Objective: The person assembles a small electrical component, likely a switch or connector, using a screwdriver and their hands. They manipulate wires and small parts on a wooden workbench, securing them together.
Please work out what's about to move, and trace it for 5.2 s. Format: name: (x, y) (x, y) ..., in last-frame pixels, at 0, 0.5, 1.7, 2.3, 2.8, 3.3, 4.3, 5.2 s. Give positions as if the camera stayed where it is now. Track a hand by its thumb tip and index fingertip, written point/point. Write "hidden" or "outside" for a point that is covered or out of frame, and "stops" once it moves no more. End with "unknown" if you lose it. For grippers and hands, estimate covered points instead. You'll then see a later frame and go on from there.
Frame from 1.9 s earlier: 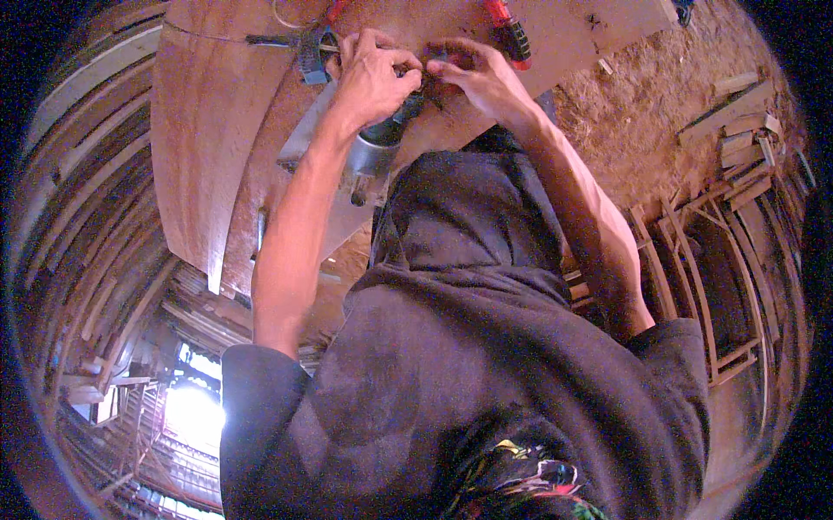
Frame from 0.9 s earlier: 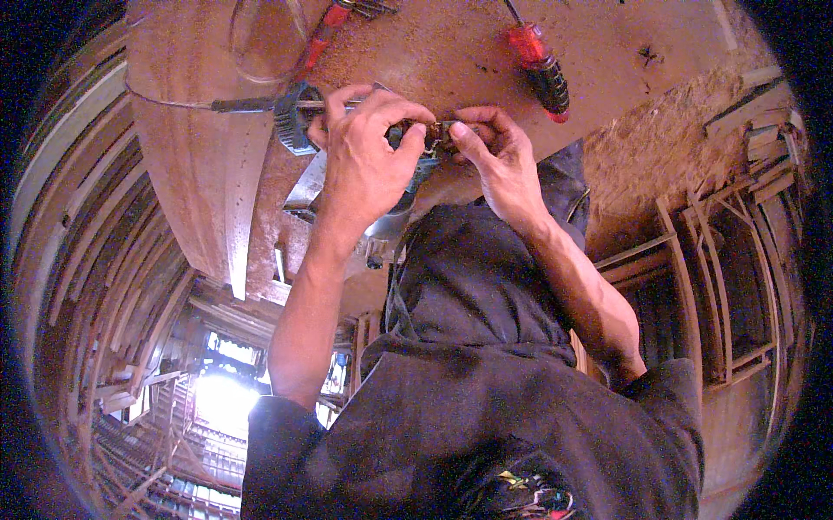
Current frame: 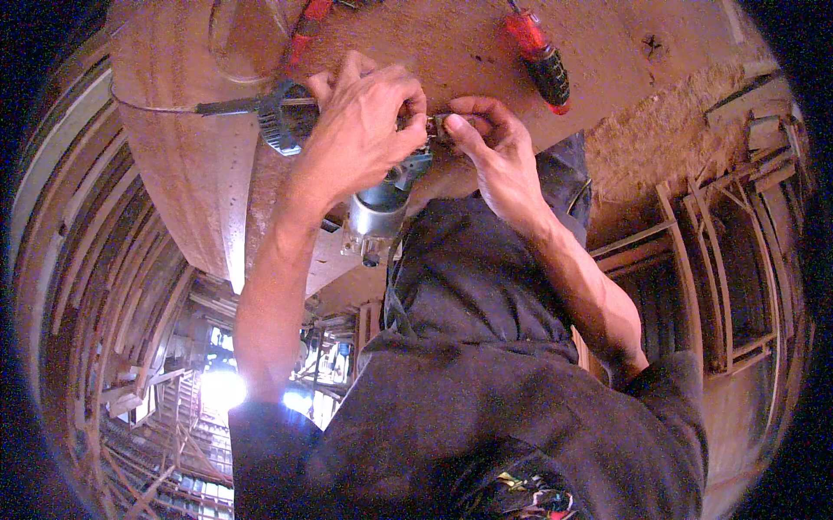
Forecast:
small black and grey toggle switch: (439, 127) (437, 124) (434, 118) (434, 121) (429, 115) (433, 113) (422, 87) (426, 86)
left hand: (422, 120)/(408, 113) (418, 128)/(406, 118) (419, 119)/(405, 115) (419, 128)/(404, 116) (414, 123)/(403, 113) (422, 126)/(410, 109) (397, 96)/(388, 92) (407, 97)/(391, 89)
right hand: (450, 119)/(450, 110) (446, 115)/(452, 109) (441, 109)/(449, 101) (442, 111)/(444, 107) (438, 94)/(437, 99) (442, 87)/(442, 103) (417, 113)/(414, 116) (414, 110)/(414, 121)

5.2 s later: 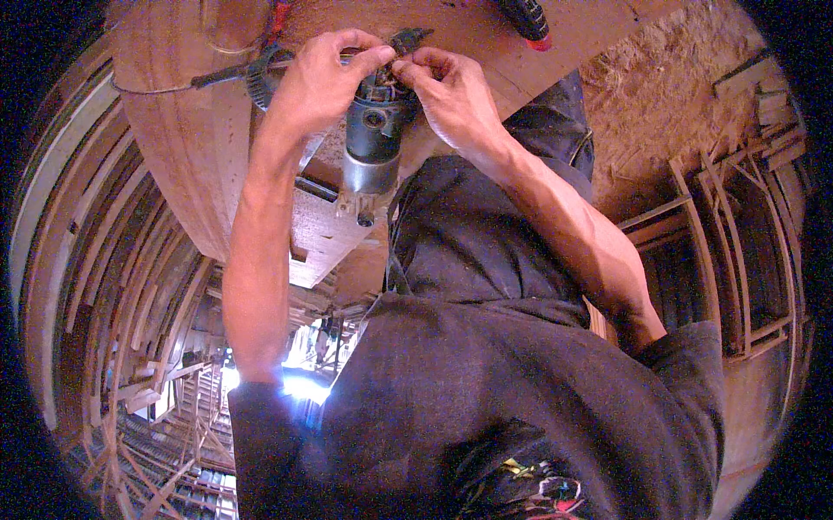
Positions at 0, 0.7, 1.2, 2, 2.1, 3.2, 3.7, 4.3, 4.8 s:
small black and grey toggle switch: (406, 42) (408, 43) (412, 37) (432, 41) (434, 40) (272, 394) (295, 408) (312, 427) (318, 430)
left hand: (388, 53)/(374, 49) (391, 58)/(373, 53) (386, 45)/(384, 42) (415, 56)/(403, 46) (416, 54)/(406, 44) (297, 396)/(229, 383) (318, 413)/(256, 421) (333, 432)/(278, 447) (345, 431)/(278, 425)
right hand: (395, 64)/(399, 77) (393, 69)/(405, 77) (397, 53)/(410, 48) (417, 49)/(423, 33) (421, 35)/(428, 19) (301, 410)/(256, 392) (309, 404)/(295, 401) (327, 415)/(319, 416) (340, 434)/(337, 442)

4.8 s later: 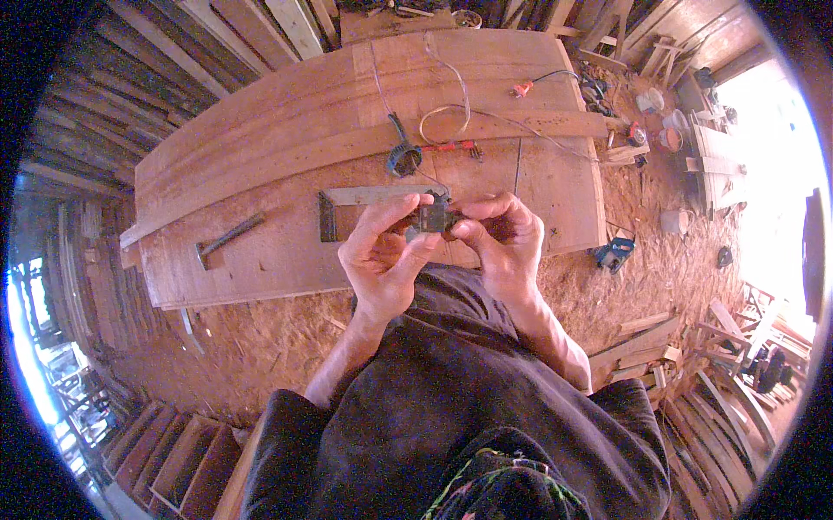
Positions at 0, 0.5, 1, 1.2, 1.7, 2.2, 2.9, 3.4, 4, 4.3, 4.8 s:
left hand: (433, 238)/(410, 195) (424, 241)/(416, 199) (427, 231)/(414, 201) (429, 230)/(417, 201) (430, 231)/(417, 207) (445, 233)/(428, 197) (441, 236)/(428, 207) (437, 239)/(421, 218) (449, 245)/(429, 209) (439, 241)/(427, 207) (426, 246)/(413, 219)
right hand: (455, 223)/(464, 217) (461, 223)/(467, 210) (448, 229)/(457, 211) (450, 226)/(458, 207) (451, 228)/(460, 208) (459, 226)/(461, 204) (456, 234)/(455, 216) (451, 239)/(446, 233) (458, 240)/(452, 222) (450, 241)/(449, 221) (443, 243)/(434, 216)

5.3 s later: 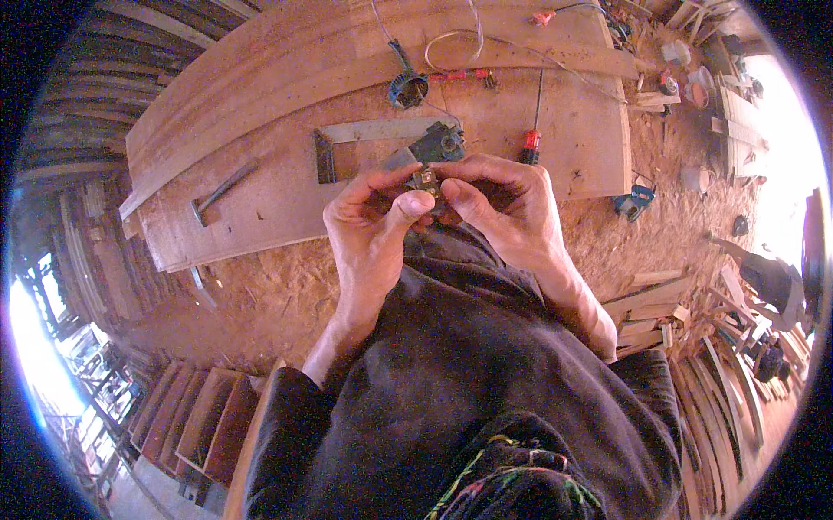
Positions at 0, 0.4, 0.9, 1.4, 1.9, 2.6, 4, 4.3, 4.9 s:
small black and grey toggle switch: (427, 186) (427, 188) (428, 183) (431, 183) (439, 186) (441, 196) (444, 210) (445, 205) (442, 189)
left hand: (422, 190)/(414, 171) (424, 191)/(414, 172) (413, 198)/(416, 161) (409, 197)/(424, 157) (441, 205)/(425, 158) (438, 215)/(429, 170) (427, 223)/(447, 190) (433, 217)/(442, 182) (442, 214)/(423, 172)
right hand: (447, 189)/(437, 180) (447, 192)/(433, 185) (446, 201)/(438, 174) (447, 206)/(441, 164) (461, 207)/(450, 171) (458, 213)/(452, 187) (459, 221)/(458, 202) (459, 210)/(453, 192) (453, 196)/(441, 174)

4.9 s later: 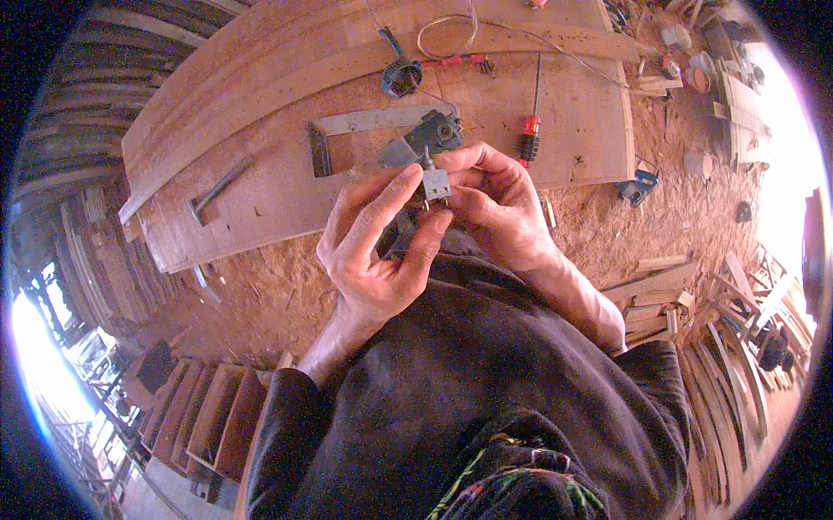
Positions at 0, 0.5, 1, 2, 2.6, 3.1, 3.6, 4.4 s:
small black and grey toggle switch: (436, 183) (427, 182) (428, 183) (420, 195) stops
left hand: (437, 209)/(413, 167) (419, 199)/(404, 160) (419, 199)/(404, 160) (422, 206)/(402, 171) (422, 205)/(404, 172) (415, 200)/(405, 171) (416, 196)/(406, 166) (404, 200)/(406, 164)
right hand: (447, 189)/(435, 167) (451, 184)/(440, 167) (452, 184)/(443, 175) (439, 206)/(427, 222) (435, 204)/(424, 226) (432, 209)/(423, 226) (432, 202)/(425, 224) (428, 224)/(443, 197)

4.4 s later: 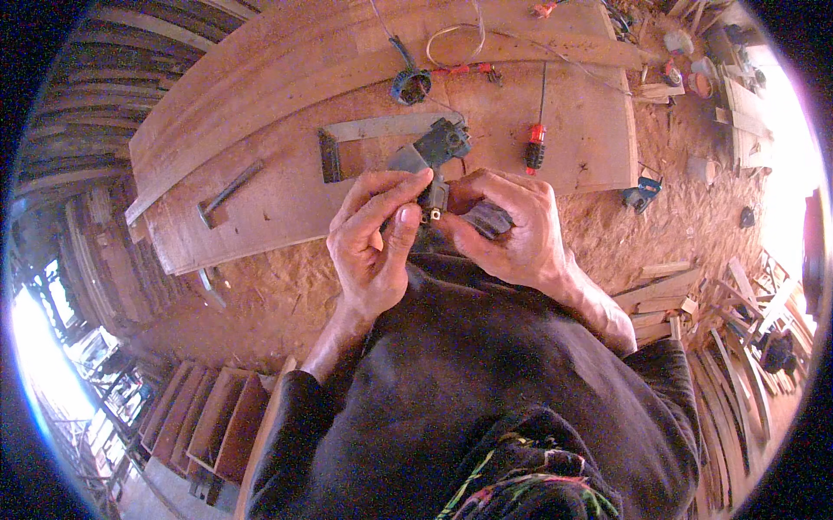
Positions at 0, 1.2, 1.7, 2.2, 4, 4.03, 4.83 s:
small black and grey toggle switch: (433, 199) (434, 196) (435, 195) (426, 195) (449, 227) (449, 227) (438, 224)
left hand: (419, 204)/(421, 169) (431, 213)/(410, 178) (434, 218)/(407, 175) (432, 217)/(416, 174) (455, 243)/(436, 212) (455, 243)/(436, 214) (443, 240)/(422, 213)
right hand: (441, 227)/(455, 201) (450, 219)/(446, 201) (452, 222)/(450, 197) (461, 224)/(443, 192) (467, 224)/(464, 206) (467, 224)/(464, 207) (453, 230)/(454, 215)

